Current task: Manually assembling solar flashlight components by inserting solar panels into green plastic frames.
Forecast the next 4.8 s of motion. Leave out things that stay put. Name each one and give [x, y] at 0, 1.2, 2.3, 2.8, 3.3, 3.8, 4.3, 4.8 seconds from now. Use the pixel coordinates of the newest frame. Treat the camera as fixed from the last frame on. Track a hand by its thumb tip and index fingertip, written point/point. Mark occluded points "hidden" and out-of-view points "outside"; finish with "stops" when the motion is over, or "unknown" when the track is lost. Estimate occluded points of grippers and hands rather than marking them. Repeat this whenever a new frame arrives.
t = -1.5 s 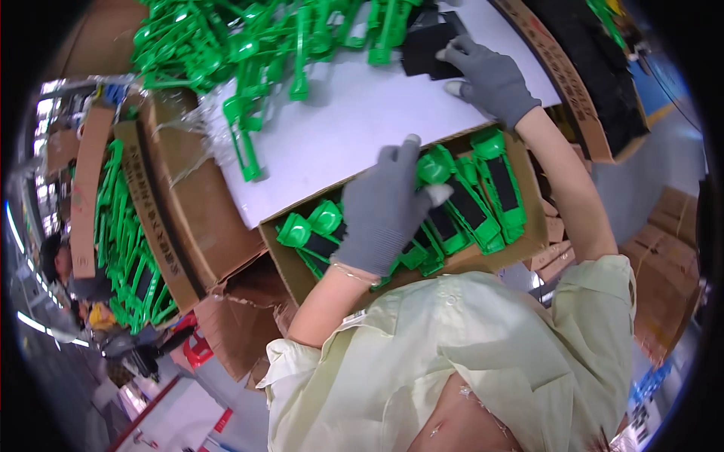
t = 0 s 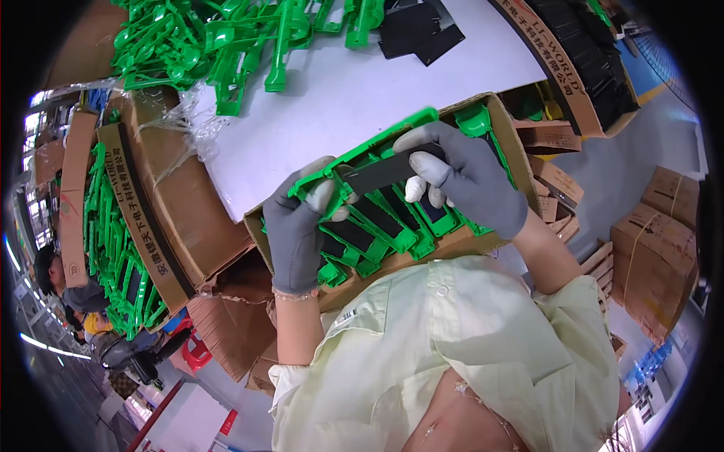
green plastic flashlight frame: [364, 160] [428, 204] stops
black rectangular solar panel: [391, 169] [442, 207] [432, 210] stops
green plastic flashlight frame: hidden hidden [200, 72] [220, 108] [389, 151] [402, 180] [452, 196] [448, 177]
black rectangular solar panel: hidden hidden [455, 73] [444, 91] [406, 154] [412, 186] [457, 201] [451, 180]
left hand: [324, 182]/[328, 160] [410, 202]/[398, 191] [192, 69]/[195, 56] [215, 110]/[223, 89] [354, 172]/[360, 155] [381, 194]/[383, 175] [446, 186]/[436, 175] [446, 160]/[441, 141]
right hand: [416, 159]/[400, 153] [461, 217]/[472, 198] [454, 56]/[457, 44] [478, 90]/[465, 75] [440, 141]/[430, 132] [459, 155]/[472, 133] [484, 205]/[493, 206] [515, 145]/[522, 118]

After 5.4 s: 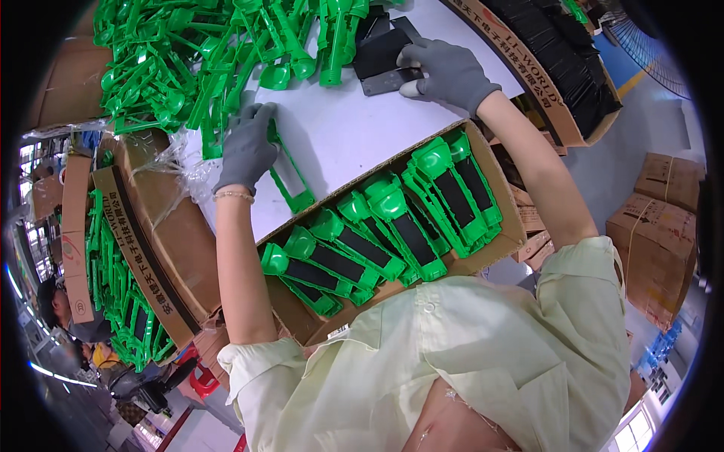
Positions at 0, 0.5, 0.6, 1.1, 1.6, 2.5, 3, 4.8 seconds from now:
green plastic flashlight frame: [285, 167] [266, 177] [275, 173] [362, 195] [380, 202] [422, 228] [414, 224] [387, 246]
black rectangular solar panel: [390, 80] [395, 91] [398, 89] [375, 195] [388, 208] [428, 234] [419, 223] [394, 255]
black rectangular solar panel: [387, 85] [396, 96] stops
left hand: [270, 143]/[272, 106] [247, 182]/[238, 173] [251, 192]/[247, 180] [323, 217]/[327, 197] [359, 221]/[358, 202] [400, 184]/[377, 148] [378, 217]/[389, 191] [343, 176]/[333, 146]
right hand: [410, 88]/[410, 68] [420, 90]/[423, 75] [424, 83]/[426, 68] [403, 183]/[400, 168] [429, 174]/[437, 146] [430, 120]/[440, 103] [430, 248]/[437, 235] [420, 275]/[409, 263]

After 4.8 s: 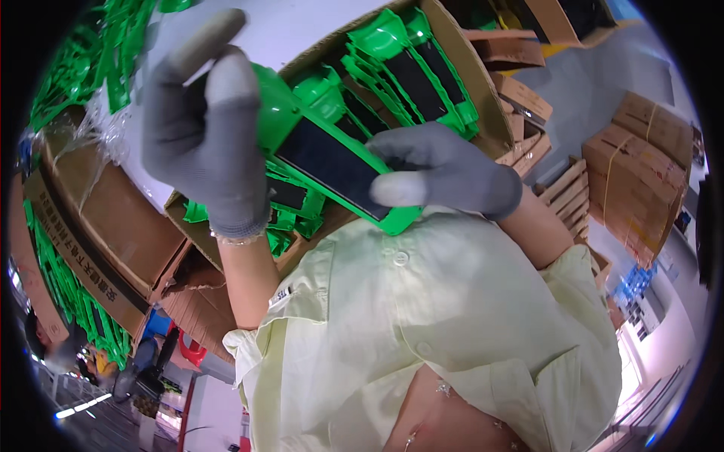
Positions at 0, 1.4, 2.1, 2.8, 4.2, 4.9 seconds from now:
green plastic flashlight frame: [322, 156] [251, 133] [248, 151] [274, 159] [283, 164] [317, 165]
black rectangular solar panel: [334, 167] [269, 137] [270, 150] [286, 161] [294, 166] [326, 162]
left hand: [234, 66]/[216, 32] [232, 157]/[221, 107] [303, 138]/[279, 110] [333, 162]/[335, 146] [316, 163]/[332, 143] [245, 184]/[269, 153]
right hand: [376, 192]/[360, 178] [383, 106]/[342, 113] [380, 126]/[349, 117] [381, 135]/[351, 131] [367, 152]/[348, 129] [406, 160]/[386, 135]

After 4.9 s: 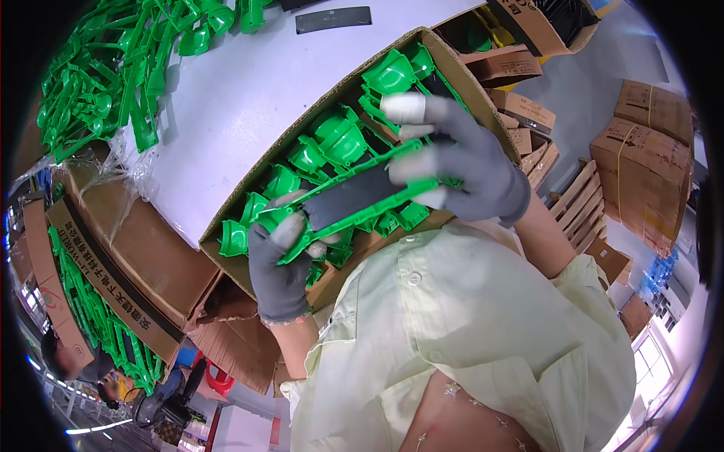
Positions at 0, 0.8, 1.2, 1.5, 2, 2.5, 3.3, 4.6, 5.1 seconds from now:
green plastic flashlight frame: [345, 201] [364, 210] [364, 206] [381, 195] [393, 183] [388, 211] [389, 224] [378, 209] [377, 209]
black rectangular solar panel: [353, 198] [373, 211] [372, 207] [383, 184] [395, 181] [392, 213] [391, 234] [379, 213] [378, 211]
left hand: [279, 220]/[298, 192] [349, 228]/[344, 210] [345, 231]/[339, 212] [355, 239]/[361, 217] [389, 238]/[328, 165] [375, 196]/[371, 167] [389, 218]/[388, 190] [356, 200]/[361, 177] [368, 206]/[366, 180]
right hand: [423, 189]/[403, 170] [399, 188]/[406, 176] [400, 192]/[397, 157] [416, 168]/[385, 114] [411, 142]/[382, 94] [389, 179]/[336, 137] [380, 177]/[385, 182] [392, 183]/[371, 162] [390, 185]/[371, 159]

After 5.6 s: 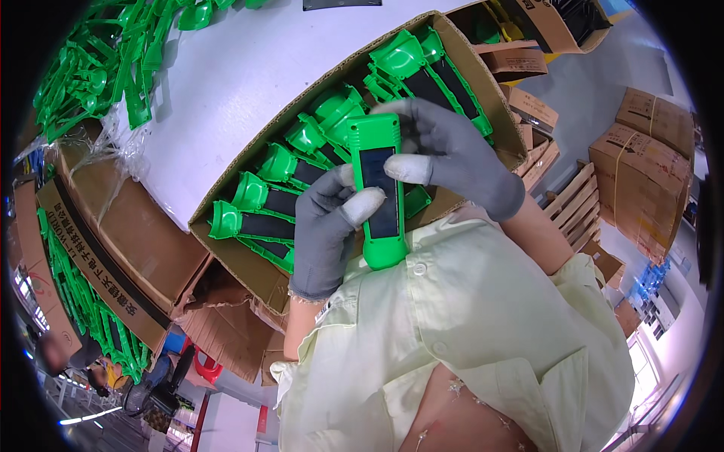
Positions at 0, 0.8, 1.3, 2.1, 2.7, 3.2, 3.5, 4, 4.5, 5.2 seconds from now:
green plastic flashlight frame: [379, 192] [369, 198] [371, 203] [359, 187] [344, 188] [384, 183] [364, 240] [380, 257] [378, 193] [372, 207]
black rectangular solar panel: [380, 194] [371, 202] [375, 210] [360, 185] [351, 190] [380, 189] [372, 235] [386, 258] [380, 197] [377, 216]
left hand: [372, 193]/[371, 171] [331, 157]/[337, 146] [336, 164]/[348, 139] [346, 173]/[342, 140] [336, 175]/[350, 143] [346, 190]/[357, 159] [384, 230]/[385, 151] [400, 243]/[385, 169] [356, 174]/[346, 128] [326, 187]/[341, 153]
right hand: [393, 158]/[371, 122] [367, 173]/[344, 156] [363, 189]/[349, 175] [390, 160]/[365, 97] [399, 208]/[376, 159] [402, 210]/[377, 166] [414, 187]/[386, 163] [420, 201]/[391, 197] [378, 198]/[351, 151] [366, 200]/[340, 181]

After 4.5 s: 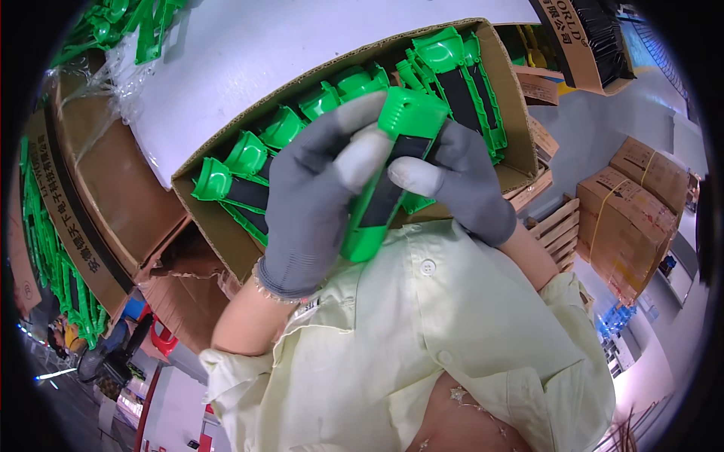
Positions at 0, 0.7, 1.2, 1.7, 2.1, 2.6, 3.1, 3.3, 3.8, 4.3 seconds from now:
green plastic flashlight frame: [390, 179] [379, 193] [374, 195] [373, 170] [369, 156] [391, 137] stops
black rectangular solar panel: [393, 183] [385, 199] [380, 204] [380, 167] [381, 157] [405, 143] stops
black rectangular solar panel: outside outside outside outside outside outside outside outside outside [411, 17]
green plastic flashlight frame: hidden hidden hidden hidden hidden hidden hidden [226, 4] [236, 17] [251, 37]
left hand: [385, 149]/[380, 101] [343, 159]/[362, 129] [346, 153]/[361, 132] [346, 139]/[350, 117] [322, 151]/[334, 137] outside outside [219, 45]/outside [290, 13]/outside [198, 19]/outside
right hand: [398, 181]/[373, 128] [381, 181]/[353, 157] [376, 185]/[350, 158] [391, 161]/[367, 120] [501, 101]/[487, 50] [373, 2]/outside [366, 2]/outside [368, 1]/outside outside outside/[453, 4]

